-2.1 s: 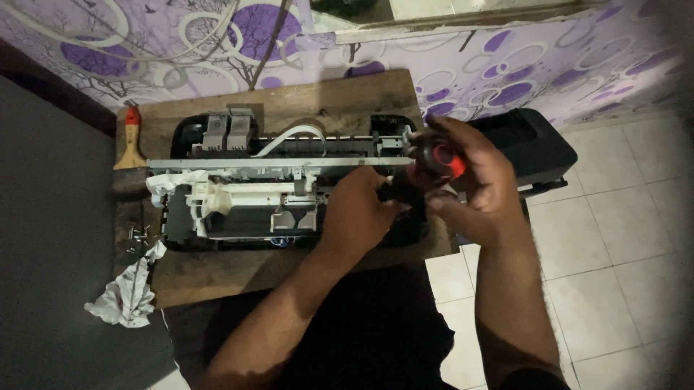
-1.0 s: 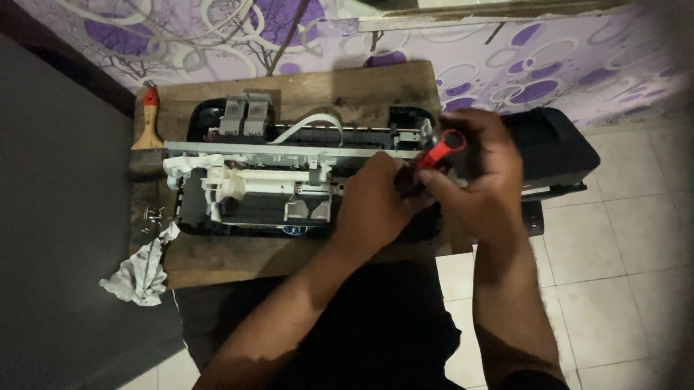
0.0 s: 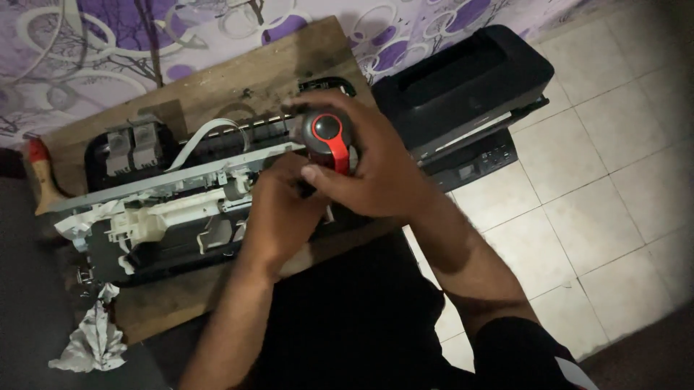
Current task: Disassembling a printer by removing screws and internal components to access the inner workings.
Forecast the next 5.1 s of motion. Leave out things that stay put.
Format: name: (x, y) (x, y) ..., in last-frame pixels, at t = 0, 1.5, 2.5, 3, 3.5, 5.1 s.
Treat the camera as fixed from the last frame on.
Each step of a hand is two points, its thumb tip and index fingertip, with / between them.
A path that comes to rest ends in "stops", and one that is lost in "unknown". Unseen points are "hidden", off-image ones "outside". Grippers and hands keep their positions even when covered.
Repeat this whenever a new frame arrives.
red and black screwdriver: (326, 135) (340, 146) (342, 145) (340, 150) (338, 153) (407, 167)
left hand: (326, 181)/(335, 175) (328, 185)/(325, 176) (329, 185)/(341, 165) (323, 190)/(336, 181) (314, 197)/(329, 187) (307, 186)/(323, 163)
right hand: (303, 170)/(292, 104) (305, 155)/(314, 130) (309, 164)/(312, 115) (304, 179)/(309, 106) (301, 192)/(316, 100) (360, 168)/(371, 135)

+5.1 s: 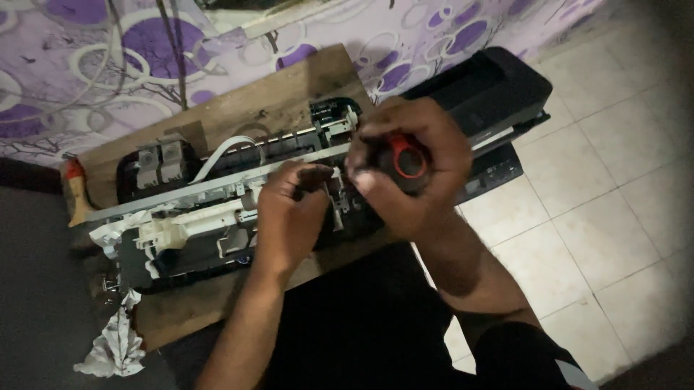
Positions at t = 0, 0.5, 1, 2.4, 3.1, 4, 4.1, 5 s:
red and black screwdriver: (401, 163) (426, 211) (403, 192) (48, 250) (58, 192) (64, 200) stops
left hand: (316, 194)/(331, 172) (343, 214)/(336, 196) (104, 305)/(94, 301) (40, 294)/(34, 290) (71, 203)/(59, 219) (165, 286)/(143, 268) (170, 286)/(146, 273) (156, 280)/(147, 276)
right hand: (361, 164)/(370, 136) (453, 221)/(466, 171) (422, 163)/(412, 183) (273, 267)/(276, 228) (335, 231)/(340, 217) (319, 234)/(295, 224) (310, 249)/(291, 223) (309, 236)/(283, 230)

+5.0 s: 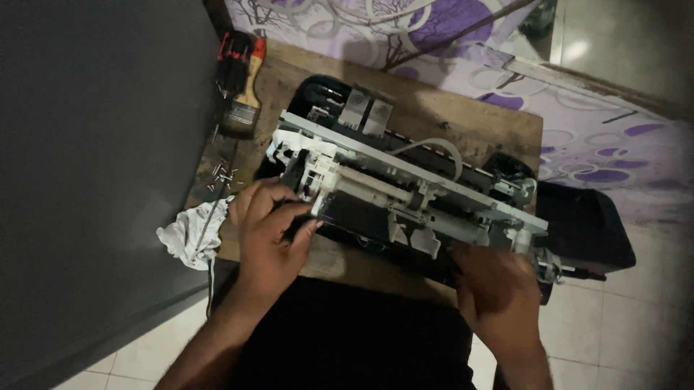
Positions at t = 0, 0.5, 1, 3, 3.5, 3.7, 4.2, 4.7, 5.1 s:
metal printer carriage frame: (412, 171) (409, 179) (413, 191) (420, 190) (408, 195) (414, 196) (429, 199) (426, 199) (422, 198)
black printer base with paper feeder: (400, 200) (398, 210) (406, 213) (417, 218) (399, 222) (403, 223) (418, 227) stops
left hand: (317, 219)/(311, 210) (318, 228)/(313, 222) (315, 252)/(307, 241) unknown
right hand: (470, 278)/(450, 255) (479, 287)/(463, 263) (473, 297)/(474, 270) (552, 231)/(552, 216) (547, 239)/(545, 219) (543, 241)/(543, 221) (549, 238)/(547, 220) stops

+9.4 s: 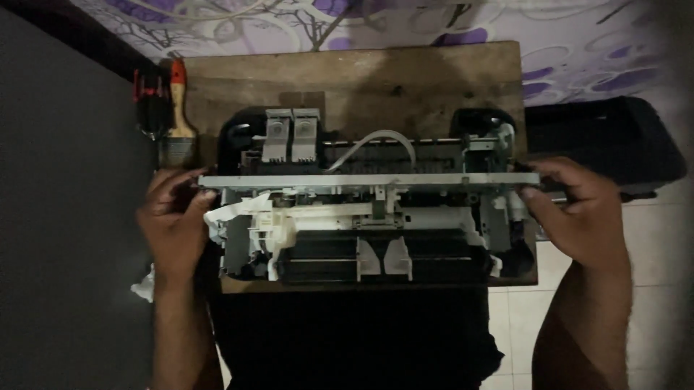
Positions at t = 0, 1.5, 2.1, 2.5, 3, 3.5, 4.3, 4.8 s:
metal printer carriage frame: (369, 181) (354, 182) (352, 180) (353, 183) (355, 180) (355, 178) (349, 175) (347, 172)
left hand: (212, 189)/(205, 171) (213, 188)/(204, 172) (211, 187)/(203, 170) (211, 186)/(202, 170) (209, 181)/(200, 163) (208, 179)/(197, 163) (207, 177)/(194, 161) (206, 170)/(198, 154)
right hand: (530, 189)/(534, 167) (395, 225)/(378, 172) (396, 217)/(377, 168) (393, 218)/(376, 167) (393, 221)/(377, 160) (393, 218)/(378, 157) (392, 219)/(381, 153) (392, 214)/(380, 149)

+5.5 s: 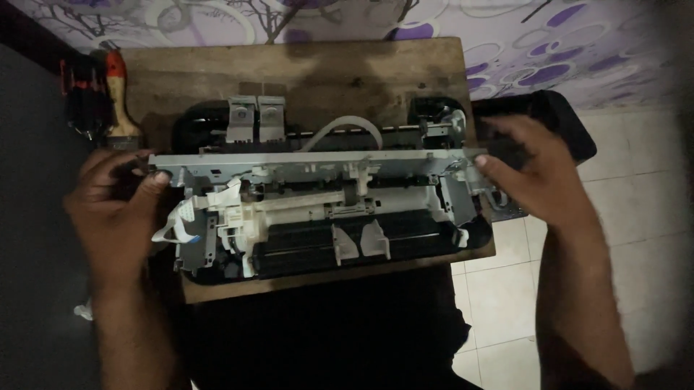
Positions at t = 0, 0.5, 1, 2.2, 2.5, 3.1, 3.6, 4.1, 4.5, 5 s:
metal printer carriage frame: (317, 164) (328, 163) (333, 163) (333, 154) (332, 156) (338, 154) (332, 153) (331, 144) (333, 146) (338, 141)
left hand: (163, 173)/(151, 151) (163, 176)/(144, 158) (163, 176)/(150, 159) (155, 180)/(141, 162) (154, 181)/(140, 165) (155, 178)/(140, 162) (150, 178)/(140, 157) (149, 174)/(132, 157) (152, 174)/(137, 155) (154, 171)/(143, 154)
right hand: (480, 159)/(482, 120) (475, 164)/(475, 157) (479, 161)/(479, 157) (485, 140)/(487, 138) (486, 140)/(488, 135) (486, 141)/(488, 136) (482, 139)/(486, 136) (486, 120)/(487, 114) (482, 127)/(485, 121) (480, 128)/(482, 131)

